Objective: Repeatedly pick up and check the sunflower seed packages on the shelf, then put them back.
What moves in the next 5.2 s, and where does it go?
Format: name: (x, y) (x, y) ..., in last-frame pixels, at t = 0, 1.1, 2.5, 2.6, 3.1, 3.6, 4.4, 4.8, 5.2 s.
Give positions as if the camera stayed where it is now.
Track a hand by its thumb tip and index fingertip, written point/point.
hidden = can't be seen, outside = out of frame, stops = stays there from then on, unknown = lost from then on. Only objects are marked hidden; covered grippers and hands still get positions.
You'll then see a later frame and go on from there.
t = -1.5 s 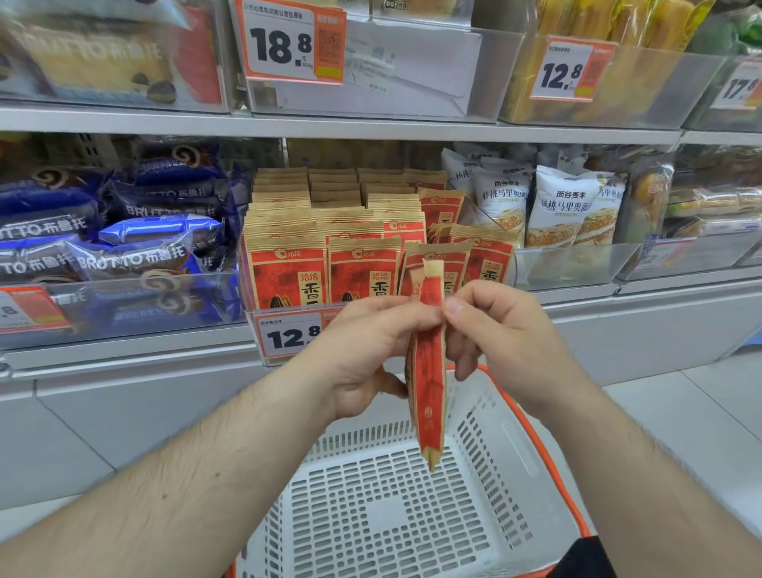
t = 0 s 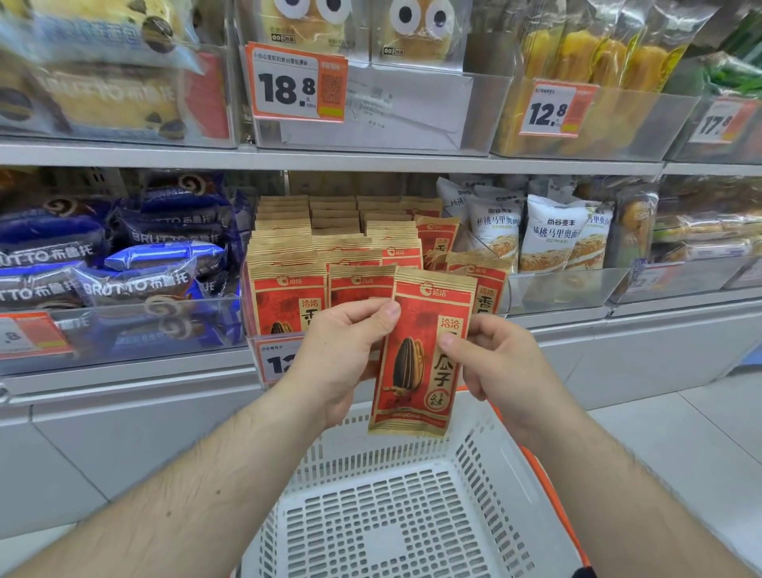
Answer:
red and tan sunflower seed packet: (421, 354) (433, 182) (390, 226) (390, 228) (409, 266) stops
red and tan sunflower seed packet: (434, 296) (434, 296) (434, 296) (434, 296) (434, 296) (454, 233) (419, 348) (422, 382) (421, 385)
left hand: (398, 305)/(413, 307) (419, 284)/(418, 279) (407, 246)/(408, 251) (405, 244)/(407, 253) (405, 248)/(404, 250) (372, 271)/(373, 247) (388, 266)/(410, 277) (390, 288)/(424, 299) (390, 290)/(424, 303)
right hand: (438, 337)/(437, 333) (454, 190)/(446, 192) (425, 245)/(425, 253) (424, 242)/(423, 254) (408, 212)/(414, 231) (478, 187)/(471, 199) (432, 288)/(423, 291) (455, 288)/(426, 320) (454, 293)/(424, 326)

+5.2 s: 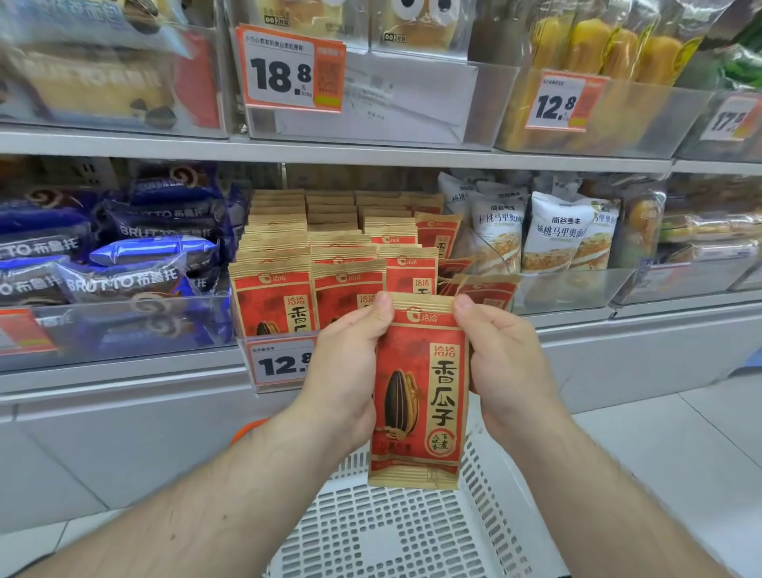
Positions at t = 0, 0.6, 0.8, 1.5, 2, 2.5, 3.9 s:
red and tan sunflower seed packet: (419, 391) (423, 371) (414, 367) (416, 328) (405, 346) (426, 405) (401, 361)
left hand: (387, 291)/(424, 306) (402, 310)/(421, 309) (392, 305)/(414, 302) (399, 325)/(413, 309) (446, 356)/(412, 312) (441, 358)/(451, 352) (403, 316)/(404, 321)
right hand: (455, 295)/(423, 329) (449, 312)/(436, 347) (442, 316)/(431, 346) (438, 395)/(428, 341) (404, 435)/(400, 360) (442, 329)/(441, 363) (412, 414)/(436, 416)

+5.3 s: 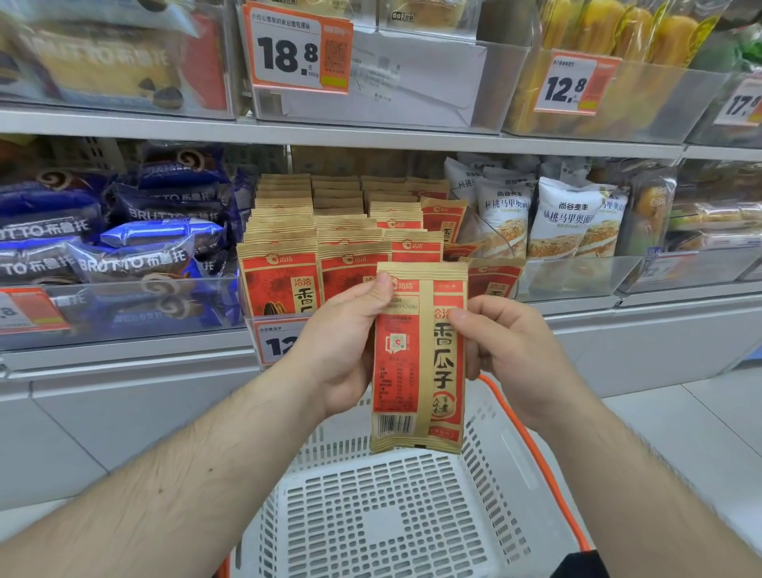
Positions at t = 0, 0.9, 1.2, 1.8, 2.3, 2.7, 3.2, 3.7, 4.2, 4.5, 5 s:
red and tan sunflower seed packet: (420, 358) (425, 320) (418, 319) (428, 362) (433, 384) (406, 333) (405, 342) (415, 352) (447, 287) (449, 213) (431, 246)
left hand: (392, 273)/(423, 287) (406, 302)/(424, 297) (423, 313)/(413, 274) (456, 363)/(454, 311) (438, 336)/(451, 359) (406, 295)/(396, 287) (410, 312)/(420, 294) (419, 302)/(441, 310) (381, 247)/(402, 255) (354, 245)/(364, 235) (357, 266)/(362, 244)
right hand: (444, 312)/(440, 332) (439, 377)/(427, 335) (426, 382)/(425, 326) (453, 310)/(449, 334) (437, 308)/(437, 336) (423, 375)/(446, 385) (414, 381)/(427, 375) (418, 351)/(431, 313) (474, 271)/(475, 256) (471, 186)/(465, 167) (443, 220)/(443, 215)

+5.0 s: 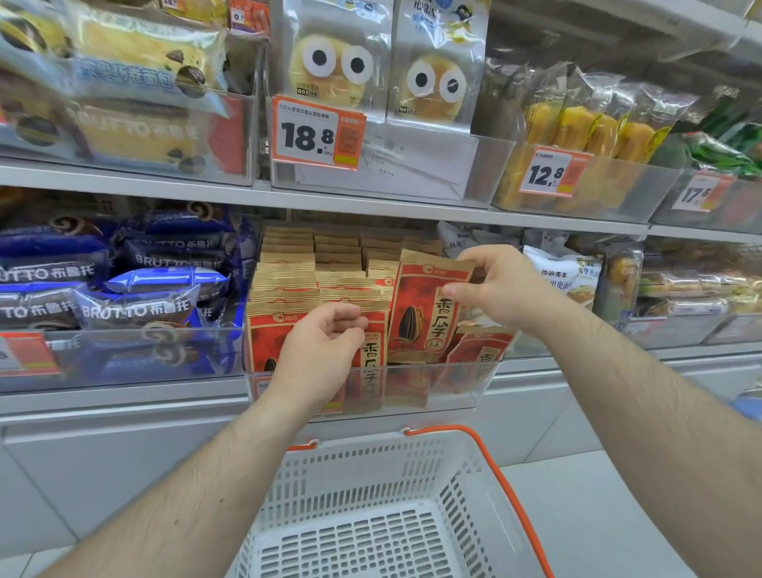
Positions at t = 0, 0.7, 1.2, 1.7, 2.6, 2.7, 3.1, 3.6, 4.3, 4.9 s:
red and tan sunflower seed packet: (426, 310) (412, 354) (419, 343) (426, 334) stops
red and tan sunflower seed packet: (435, 278) (435, 278) (435, 278) (433, 283) (441, 277) (437, 264) (445, 255) (474, 231) (477, 242) (423, 382)
left hand: (358, 327)/(364, 307) (374, 335)/(386, 320) (400, 294)/(414, 281) (424, 272)/(422, 256) (439, 278)/(433, 266) (440, 281)/(428, 264) (416, 259)/(405, 240) (409, 244)/(389, 261) (464, 169)/(482, 198) (413, 309)/(429, 316)
right hand: (439, 288)/(440, 285) (414, 329)/(428, 324) (419, 299)/(429, 299) (444, 252)/(442, 256) (459, 273)/(459, 281) (458, 266)/(454, 274) (475, 262)/(462, 253) (506, 223)/(492, 217) (523, 179)/(500, 172) (447, 315)/(445, 319)

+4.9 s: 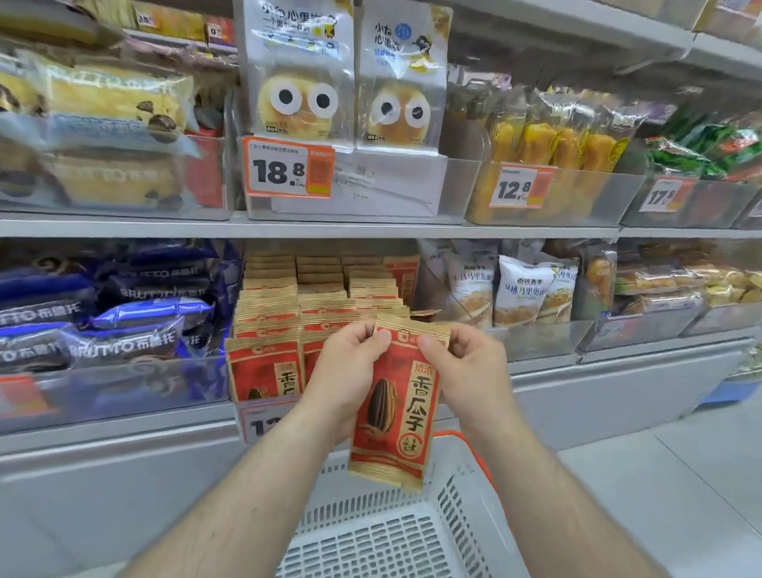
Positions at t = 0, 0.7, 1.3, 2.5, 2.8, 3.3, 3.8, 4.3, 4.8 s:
red and tan sunflower seed packet: (400, 403) (398, 429) (404, 410) (388, 397) (401, 421) (398, 437) (378, 410) stops
left hand: (387, 333)/(403, 339) (376, 355)/(399, 359) (388, 364)/(404, 367) (423, 403)/(388, 365) (417, 430)/(410, 387) (406, 400)/(422, 395) (375, 375)/(376, 357) (365, 377)/(371, 352) (351, 363)/(394, 366)
right hand: (420, 337)/(418, 342) (428, 353)/(415, 371) (429, 362)/(421, 386) (390, 461)/(394, 402) (420, 381)/(416, 395) (405, 384)/(403, 411) (387, 461)/(407, 460) (386, 462)/(396, 460) (382, 415)/(380, 402)

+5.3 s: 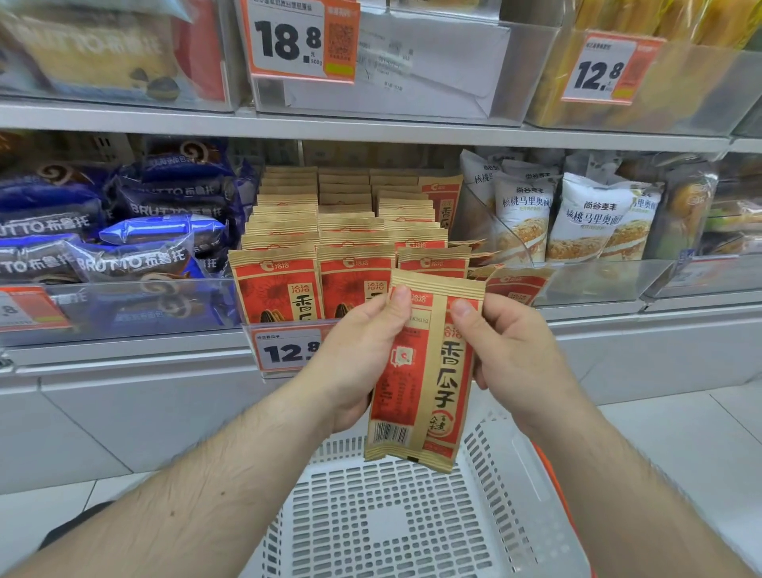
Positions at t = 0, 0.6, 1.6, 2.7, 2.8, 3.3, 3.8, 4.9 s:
red and tan sunflower seed packet: (424, 371) (420, 371) (421, 321) (432, 377) (438, 383) (435, 373) (415, 331) (432, 343)
left hand: (413, 288)/(445, 301) (402, 284)/(429, 291) (403, 283)/(417, 280) (451, 354)/(457, 335) (455, 355)/(464, 353) (447, 340)/(463, 337) (411, 303)/(425, 301) (416, 299)/(450, 306)
right hand: (454, 302)/(435, 316) (461, 295)/(435, 325) (438, 392)/(422, 350) (453, 317)/(442, 344) (453, 318)/(442, 343) (442, 313)/(452, 345) (439, 400)/(450, 414) (434, 342)/(442, 331)

